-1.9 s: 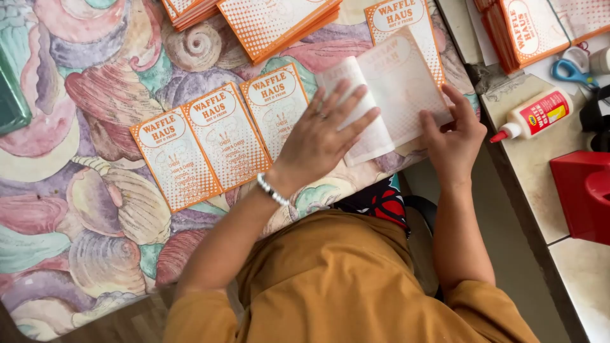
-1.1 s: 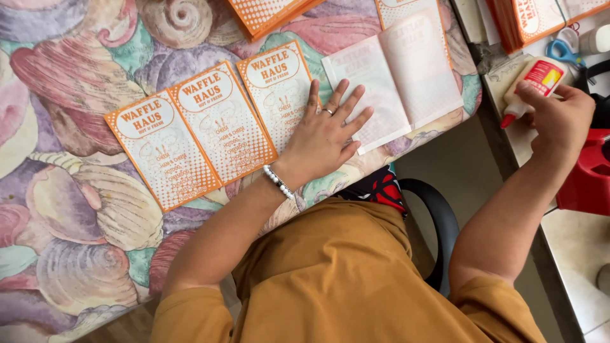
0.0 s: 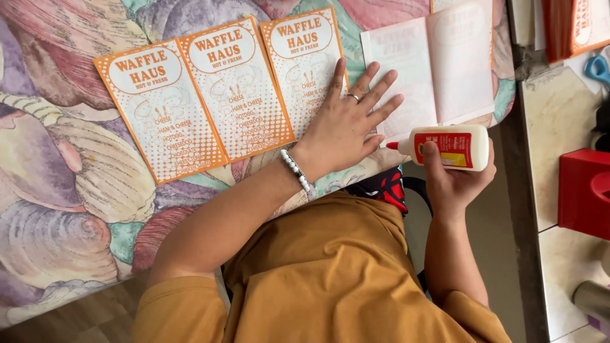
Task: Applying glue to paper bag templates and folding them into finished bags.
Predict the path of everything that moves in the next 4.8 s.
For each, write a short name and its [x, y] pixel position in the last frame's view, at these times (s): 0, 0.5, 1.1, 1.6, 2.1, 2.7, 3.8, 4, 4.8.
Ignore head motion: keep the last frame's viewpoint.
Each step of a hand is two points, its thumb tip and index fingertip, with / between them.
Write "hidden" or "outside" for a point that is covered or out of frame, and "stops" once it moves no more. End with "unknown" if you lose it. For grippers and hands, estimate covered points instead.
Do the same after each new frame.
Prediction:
white glue bottle with red cap: [446, 149] [454, 147] [477, 141] [494, 139] [492, 141] [597, 162] [452, 156] [457, 156] [501, 141]
orange and white Waffle Haus paper bag: [431, 73] [431, 73] [431, 73] [431, 73] [431, 73] [426, 80] [417, 73] stops
left hand: [385, 139]/[404, 97] [385, 140]/[404, 96] [385, 139]/[404, 96] [384, 138]/[404, 96] [386, 138]/[404, 95] [414, 143]/[428, 121] [387, 140]/[401, 112] stops
right hand: [429, 141]/[456, 141] [437, 139]/[477, 138] [464, 128]/[498, 129] [480, 126]/[503, 130] [485, 130]/[516, 131] outside/[601, 166] [428, 146]/[471, 142] [437, 150]/[491, 148] [485, 128]/[529, 127]

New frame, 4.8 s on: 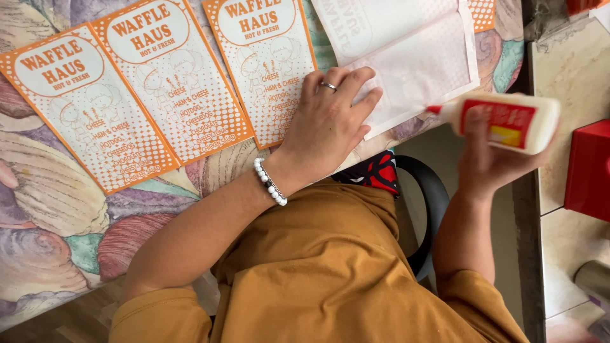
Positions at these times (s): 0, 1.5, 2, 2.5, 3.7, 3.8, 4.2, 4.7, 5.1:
white glue bottle with red cap: [500, 122] outside [606, 63] stops
orange and white Waffle Haus paper bag: [398, 42] [407, 39] [413, 45] [441, 97] [441, 166] [438, 171] [432, 171] [424, 179] [394, 156]
left hand: [366, 128]/[377, 93] [381, 59]/outside [370, 60]/outside [433, 156]/[457, 83] [442, 147]/[442, 108] [436, 143]/[436, 121] [421, 152]/[414, 143] [436, 162]/[435, 128] [388, 150]/[382, 140]
right hand: [481, 107]/[534, 106] outside outside [466, 142]/[500, 125] [483, 166]/outside [485, 168]/outside [498, 155]/outside [477, 136]/[587, 76] [434, 129]/[590, 12]

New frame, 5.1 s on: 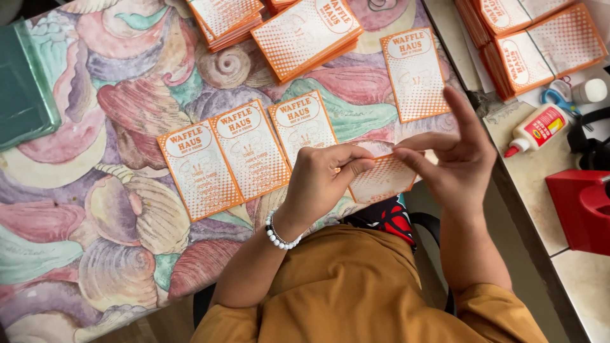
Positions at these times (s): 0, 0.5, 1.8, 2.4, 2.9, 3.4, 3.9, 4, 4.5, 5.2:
orange and white Waffle Haus paper bag: [383, 175] [376, 168] [410, 160] [391, 166] [397, 163] [444, 141] [424, 67] [421, 66] [398, 87] [398, 87]
orange and white Waffle Haus paper bag: [305, 136] [305, 136] [305, 136] [305, 136] [305, 136] [305, 136] [312, 137] [314, 138] [328, 141] [354, 142]
left hand: [372, 162]/[370, 159] [354, 169]/[343, 132] [358, 170]/[350, 138] [379, 194]/[373, 160] [382, 194]/[374, 160] [352, 176]/[342, 149] [335, 169]/[343, 168] [342, 166]/[348, 157] [324, 191]/[321, 183] [327, 172]/[343, 156]
right hand: [399, 153]/[452, 90] [397, 170]/[423, 103] [442, 128]/[454, 120] [396, 162]/[390, 140] [464, 158]/[464, 142] [469, 134]/[502, 85] [449, 72]/[456, 27] [445, 70]/[455, 27] [343, 186]/[337, 165] [496, 130]/[521, 124]

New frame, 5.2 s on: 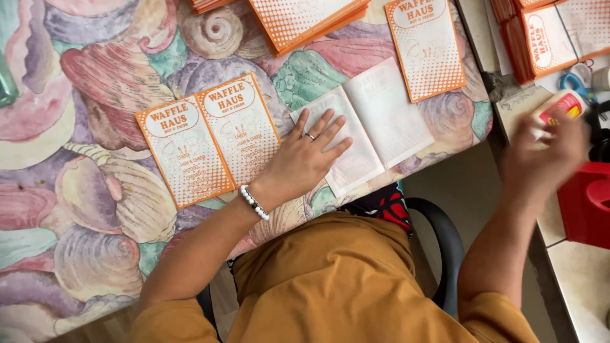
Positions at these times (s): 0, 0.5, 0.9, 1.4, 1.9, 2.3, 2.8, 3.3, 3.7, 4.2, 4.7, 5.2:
white glue bottle with red cap: [559, 111] [551, 118] [473, 148] [379, 185] [379, 188] [398, 182] [412, 180] [421, 182] [431, 176] [462, 178] [422, 175] [473, 180]
left hand: [332, 158]/[350, 141] [330, 173]/[345, 151] [331, 168]/[344, 142] [333, 175]/[343, 141] [334, 175]/[344, 139] [334, 174]/[344, 139] [334, 174]/[344, 139] [333, 174]/[344, 139] [332, 174]/[342, 139] [334, 175]/[344, 139] [333, 172]/[345, 139] [365, 109]/[369, 76]
right hand: [515, 117]/[543, 112] [533, 119]/[540, 119] unknown

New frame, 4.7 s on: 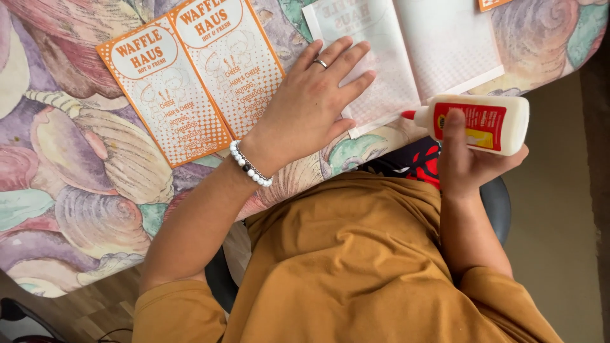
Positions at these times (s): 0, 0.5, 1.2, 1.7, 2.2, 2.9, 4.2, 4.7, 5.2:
white glue bottle with red cap: [473, 123] [544, 128] outside [542, 103] [408, 121] [403, 131] [454, 116] [503, 96] [509, 91]
orange and white Waffle Haus paper bag: [405, 46] [407, 48] [387, 29] [361, 25] stops
left hand: [353, 122]/[371, 76] [402, 28]/outside [350, 7]/[332, 13] [337, 83]/[348, 42] [341, 111]/[354, 66] [329, 113]/[346, 66] [329, 114]/[344, 66] [327, 114]/[343, 65] [334, 117]/[345, 65]
right hand: [450, 119]/[497, 139] [541, 119]/[567, 127] outside [540, 90]/[558, 89] [380, 119]/[399, 121] [367, 121]/[392, 118] [425, 109]/[479, 125] [472, 88]/[525, 106] [485, 81]/[534, 100]

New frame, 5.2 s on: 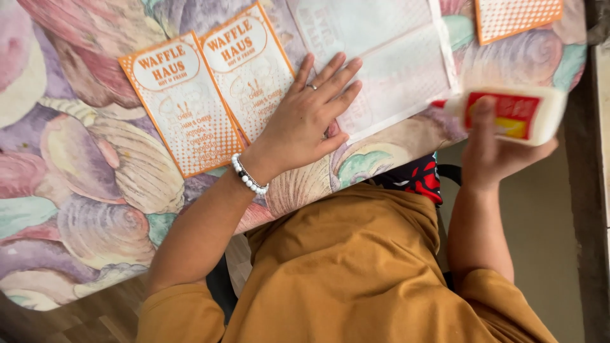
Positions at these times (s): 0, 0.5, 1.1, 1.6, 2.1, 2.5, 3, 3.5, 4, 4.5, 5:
white glue bottle with red cap: [505, 113] [529, 102] outside outside stops
orange and white Waffle Haus paper bag: [376, 46] [376, 46] [382, 54] [397, 59] [402, 59] [416, 98] [447, 116] [493, 153] [502, 183] [470, 160] [507, 163]
left hand: [347, 132]/[361, 85] [346, 134]/[362, 85] [369, 90]/[371, 37] [366, 67]/[371, 14] [326, 64]/[320, 22] [389, 58]/[397, 25] [419, 121]/[413, 99] [457, 133]/[450, 102] [446, 130]/[442, 124] [423, 119]/[419, 111] [497, 137]/[490, 99]
right hand: [487, 104]/[531, 124] [523, 85]/[556, 97] outside [490, 38]/outside [418, 32]/outside [451, 154]/[461, 115] [501, 132]/[564, 87] [482, 136]/[605, 60] [523, 122]/outside [503, 125]/outside [476, 138]/[600, 31]

